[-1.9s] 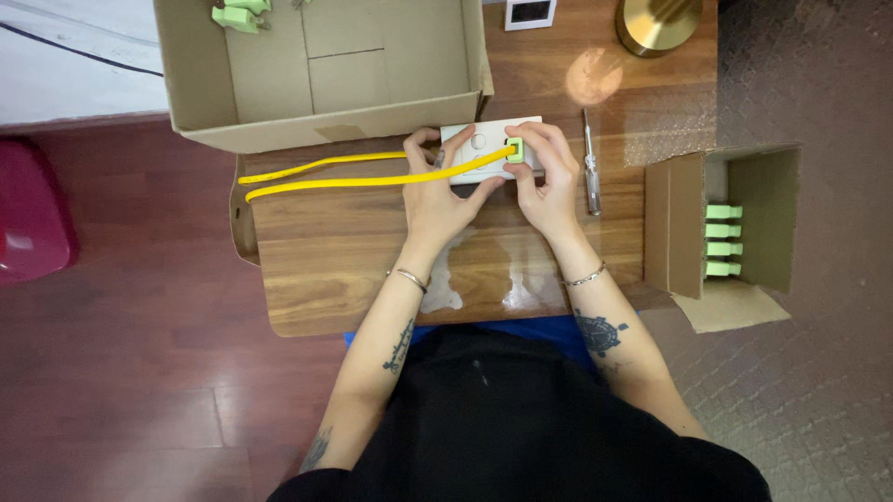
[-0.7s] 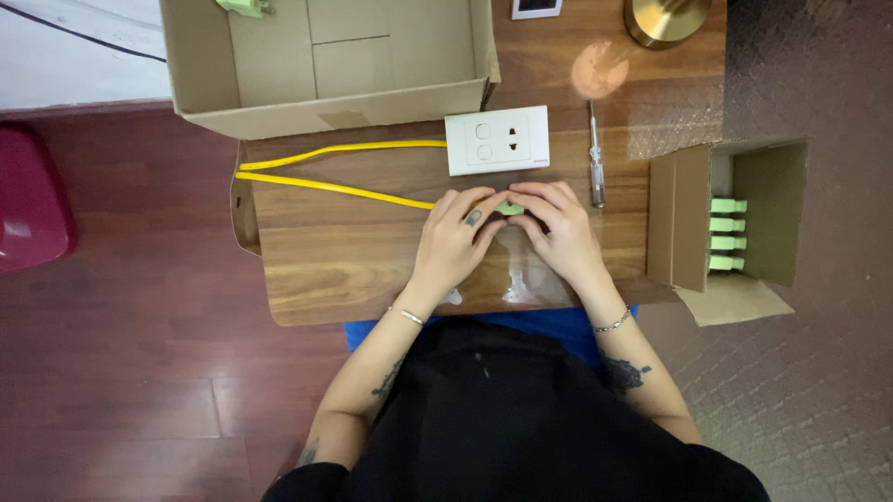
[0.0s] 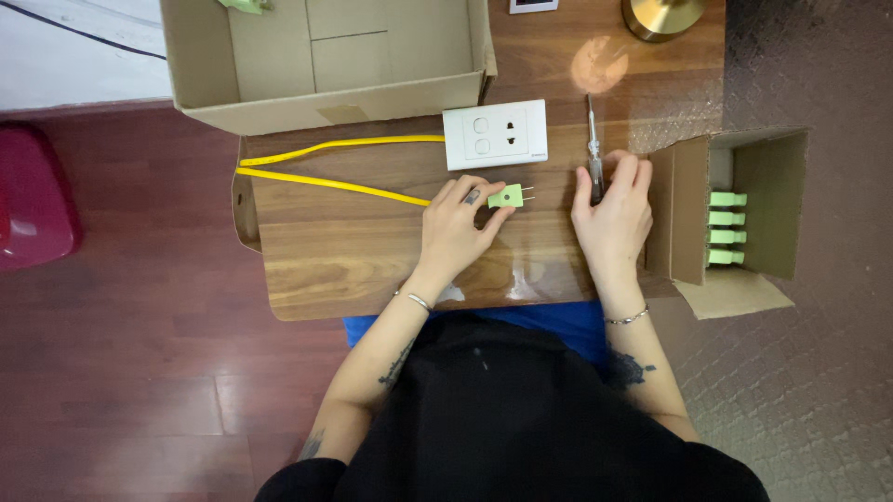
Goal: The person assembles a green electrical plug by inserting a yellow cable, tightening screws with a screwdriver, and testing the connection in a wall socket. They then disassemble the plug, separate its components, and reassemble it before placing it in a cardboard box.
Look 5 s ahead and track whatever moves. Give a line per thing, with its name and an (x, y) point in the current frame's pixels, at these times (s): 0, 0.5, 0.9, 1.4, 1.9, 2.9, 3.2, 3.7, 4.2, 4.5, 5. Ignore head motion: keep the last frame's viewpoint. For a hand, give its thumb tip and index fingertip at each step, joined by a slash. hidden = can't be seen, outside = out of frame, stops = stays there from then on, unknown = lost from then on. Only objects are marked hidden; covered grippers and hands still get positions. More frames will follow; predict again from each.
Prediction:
clear-handled screwdriver: (594, 149) (594, 153) (575, 172) (531, 180) (530, 181) (517, 197) stops
right hand: (582, 172)/(609, 162) (595, 167)/(612, 166) (568, 172)/(586, 166) (516, 183)/(531, 175) (515, 180)/(532, 174) (526, 193)/(493, 193) (504, 214)/(523, 180) (523, 190)/(508, 190) (501, 212)/(513, 192) (528, 190)/(499, 179) (503, 205)/(506, 190)

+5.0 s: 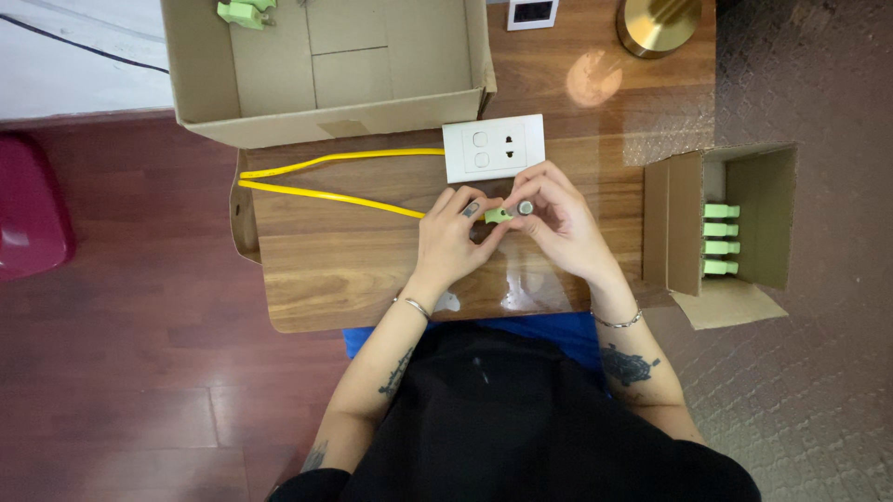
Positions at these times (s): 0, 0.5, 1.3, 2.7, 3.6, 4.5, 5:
clear-handled screwdriver: (519, 209) (522, 209) (520, 209) (525, 210) (524, 204) (600, 162) (588, 161)
right hand: (505, 219)/(507, 204) (499, 223)/(512, 198) (500, 222)/(510, 201) (499, 224)/(516, 200) (508, 212)/(509, 193) (599, 181)/(614, 182) (587, 185)/(600, 180)

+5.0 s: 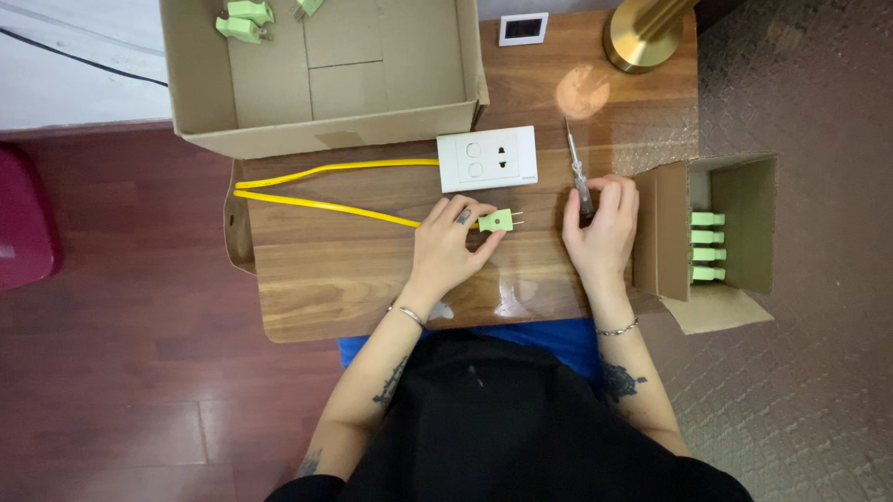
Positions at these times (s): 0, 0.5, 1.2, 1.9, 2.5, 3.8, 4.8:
left hand: (500, 233)/(492, 213) (493, 236)/(490, 213) (495, 239)/(492, 218) (504, 257)/(496, 239) outside/(467, 472) (468, 240)/(468, 237) (468, 238)/(469, 236)
right hand: (577, 194)/(590, 188) (527, 210)/(522, 199) (534, 206)/(525, 201) (499, 243)/(501, 227) (497, 242)/(499, 226) (498, 244)/(498, 224) (522, 212)/(517, 196)

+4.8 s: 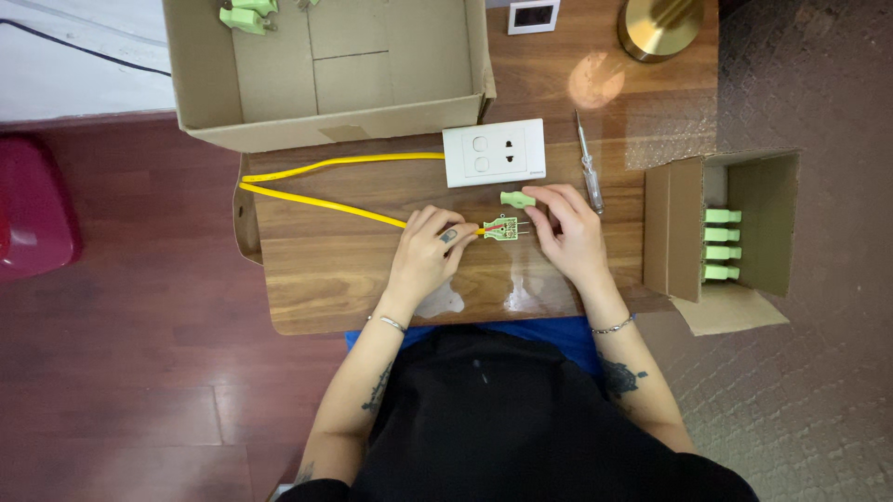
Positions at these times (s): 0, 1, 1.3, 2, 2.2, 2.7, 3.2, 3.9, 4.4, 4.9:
right hand: (530, 207)/(525, 191) (528, 207)/(517, 199) (537, 208)/(529, 201) (529, 220)/(525, 219) (526, 221)/(525, 222) (530, 222)/(528, 221) (539, 217)/(536, 216) (524, 238)/(524, 233) (526, 235)/(525, 232) (537, 224)/(541, 226)

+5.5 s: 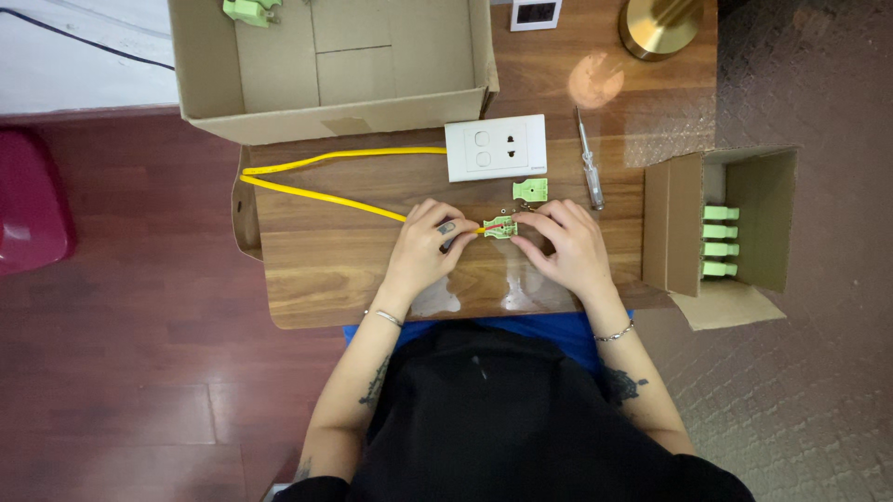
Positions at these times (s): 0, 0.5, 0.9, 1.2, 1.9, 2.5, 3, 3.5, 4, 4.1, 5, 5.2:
metal plug prong: hidden hidden hidden hidden hidden (528, 215) (528, 216) (525, 219) (516, 229) stops
left hand: (473, 231)/(473, 230) (457, 237)/(472, 231) (452, 210)/(464, 205) (479, 201)/(490, 198) (463, 202)/(473, 193) (498, 239)/(497, 216) stops
right hand: (515, 236)/(516, 220) (515, 237)/(515, 219) (514, 236)/(515, 219) (515, 237)/(516, 219) (514, 236)/(515, 218) (527, 227)/(535, 223) (537, 223)/(539, 218) (535, 222)/(535, 221) (524, 231)/(525, 229) (524, 231)/(525, 229) (538, 218)/(536, 214) (540, 217)/(539, 212)

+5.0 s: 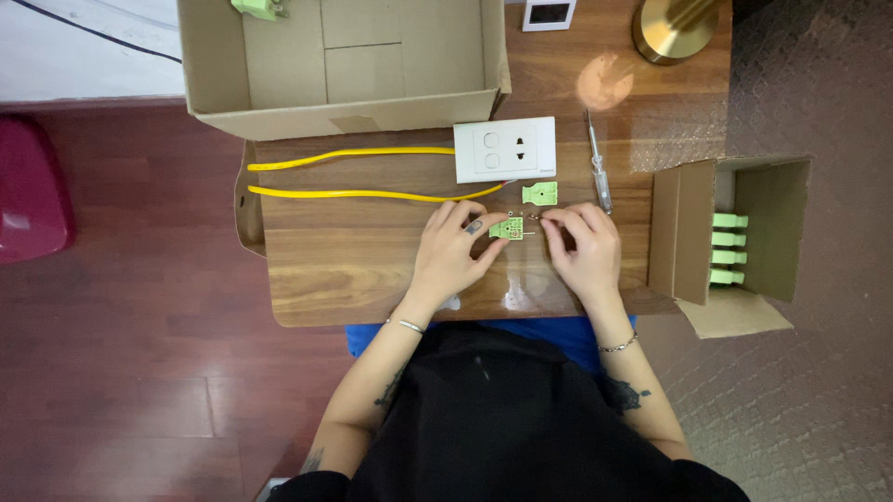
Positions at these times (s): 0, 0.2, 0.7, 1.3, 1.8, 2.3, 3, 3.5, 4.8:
green plug cover: (540, 192) (540, 192) (540, 192) (540, 192) (540, 192) (540, 192) (540, 193) (542, 203) (532, 217)
right hand: (546, 221)/(544, 217) (547, 220)/(546, 216) (536, 223)/(539, 223) (534, 223)/(533, 222) (523, 234)/(523, 229) (526, 233)/(522, 224) (543, 210)/(538, 199) (551, 210)/(547, 197) (532, 232)/(538, 204)

